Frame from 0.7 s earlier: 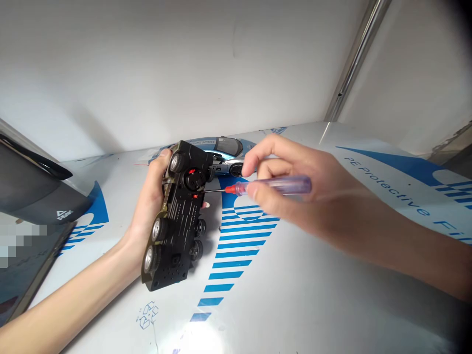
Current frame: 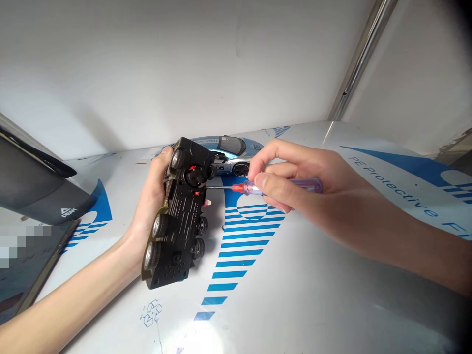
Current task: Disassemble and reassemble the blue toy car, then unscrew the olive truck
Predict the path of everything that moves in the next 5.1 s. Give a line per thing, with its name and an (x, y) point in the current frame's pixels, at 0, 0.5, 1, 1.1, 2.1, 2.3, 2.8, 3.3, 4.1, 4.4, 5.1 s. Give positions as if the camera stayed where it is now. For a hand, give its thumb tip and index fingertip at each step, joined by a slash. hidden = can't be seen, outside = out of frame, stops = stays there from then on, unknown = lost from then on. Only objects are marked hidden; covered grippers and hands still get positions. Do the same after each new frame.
olive toy truck: (177, 212) (178, 213) (181, 211) (182, 211) (187, 212) (185, 209) stops
purple-handled screwdriver: (255, 188) (256, 190) (255, 191) (256, 190) (244, 188) (246, 186) (251, 190) (250, 195) (255, 190) stops
left hand: (175, 151)/(199, 170) (177, 153)/(200, 178) (182, 152)/(202, 176) (182, 152)/(203, 175) (174, 152)/(200, 177) (181, 155)/(201, 185) (180, 155)/(201, 183) (179, 152)/(205, 187) (181, 153)/(201, 177) (183, 153)/(203, 173) (185, 155)/(204, 172)
right hand: (248, 175)/(259, 189) (249, 177)/(258, 194) (248, 198)/(250, 190) (248, 197)/(250, 193) (252, 171)/(249, 187) (259, 176)/(251, 179) (244, 185)/(255, 184) (248, 196)/(253, 193) (254, 198)/(258, 192) (253, 174)/(258, 186) (252, 195)/(253, 190)

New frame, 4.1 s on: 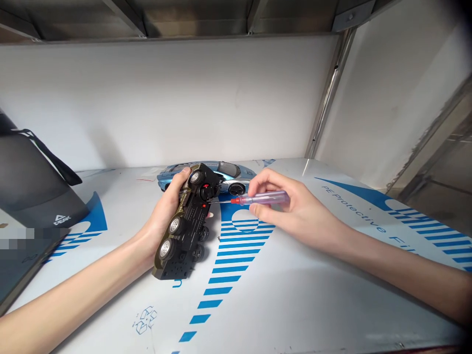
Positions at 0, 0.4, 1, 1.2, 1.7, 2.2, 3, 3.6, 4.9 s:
olive toy truck: (187, 221) (187, 221) (184, 221) (184, 221) (186, 222) (185, 222) (184, 222) (183, 223) (182, 202)
purple-handled screwdriver: (251, 200) (250, 200) (250, 198) (251, 198) (252, 198) (254, 200) (254, 202) (254, 201) (237, 210)
left hand: (192, 170)/(205, 191) (193, 170)/(206, 188) (195, 172)/(207, 187) (193, 173)/(207, 190) (195, 169)/(206, 193) (194, 168)/(210, 193) (193, 169)/(208, 194) (193, 171)/(208, 193) (171, 163)/(200, 179)
right hand: (250, 207)/(253, 200) (250, 186)/(253, 197) (250, 199)/(250, 198) (253, 203)/(249, 193) (256, 191)/(258, 196) (258, 185)/(256, 199) (258, 190)/(255, 201) (255, 200)/(255, 197) (245, 212)/(243, 204)

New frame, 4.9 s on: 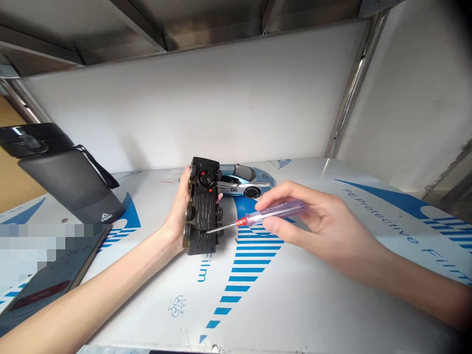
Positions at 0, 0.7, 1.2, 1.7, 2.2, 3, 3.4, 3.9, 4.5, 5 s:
olive toy truck: (203, 206) (202, 203) (202, 204) (191, 197) (187, 196) (193, 198) stops
purple-handled screwdriver: (255, 218) (233, 245) (225, 254) (228, 228) (227, 228) (228, 230) (226, 239) (230, 230) (226, 236) (225, 236)
left hand: (192, 170)/(218, 184) (187, 168)/(212, 181) (184, 166)/(213, 183) (168, 164)/(198, 176) (160, 161)/(188, 170) (169, 165)/(199, 180) (175, 166)/(201, 182) (172, 164)/(197, 178) stops
right hand: (263, 220)/(261, 213) (241, 250)/(233, 247) (232, 255)/(223, 258) (229, 226)/(229, 229) (227, 225)/(234, 233) (227, 226)/(229, 231) (229, 242)/(231, 248) (231, 218)/(235, 229) (234, 228)/(234, 233) (234, 228)/(232, 233)

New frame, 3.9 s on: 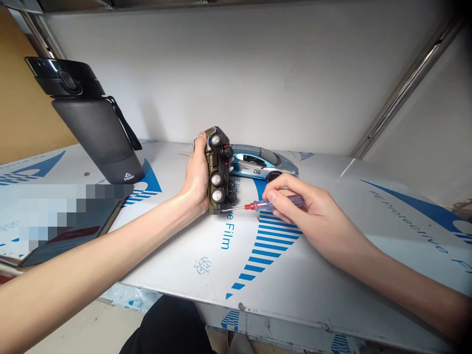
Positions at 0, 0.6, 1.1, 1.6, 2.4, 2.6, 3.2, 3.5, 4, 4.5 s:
right hand: (267, 193)/(267, 206) (271, 204)/(268, 208) (272, 203)/(266, 208) (273, 202)/(262, 205) (270, 209)/(265, 201) (272, 196)/(263, 204) (273, 194)/(268, 197) (270, 195)/(266, 195) (271, 197)/(266, 201) (270, 204)/(265, 199)

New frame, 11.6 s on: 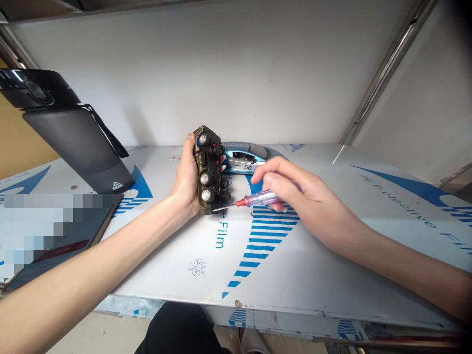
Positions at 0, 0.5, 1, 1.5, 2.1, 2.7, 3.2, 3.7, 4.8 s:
olive toy truck: (209, 170) (208, 169) (205, 166) (202, 162) (222, 154) (220, 165) (213, 162) (212, 165) (214, 160)
purple-handled screwdriver: (256, 199) (257, 198) (274, 190) (284, 197) (297, 200) (290, 209) (286, 176) (280, 168) (277, 213)
left hand: (190, 130)/(220, 153) (190, 129)/(218, 150) (185, 126)/(213, 146) (183, 122)/(211, 141) (216, 106)/(228, 120) (212, 119)/(232, 141) (192, 121)/(223, 136) (193, 131)/(219, 136) (195, 121)/(225, 139)
right hand: (259, 180)/(256, 188) (260, 188)/(261, 193) (276, 170)/(270, 188) (286, 186)/(270, 188) (294, 203)/(266, 197) (296, 211)/(263, 206) (279, 187)/(270, 187) (278, 167)/(272, 163) (274, 215)/(279, 223)

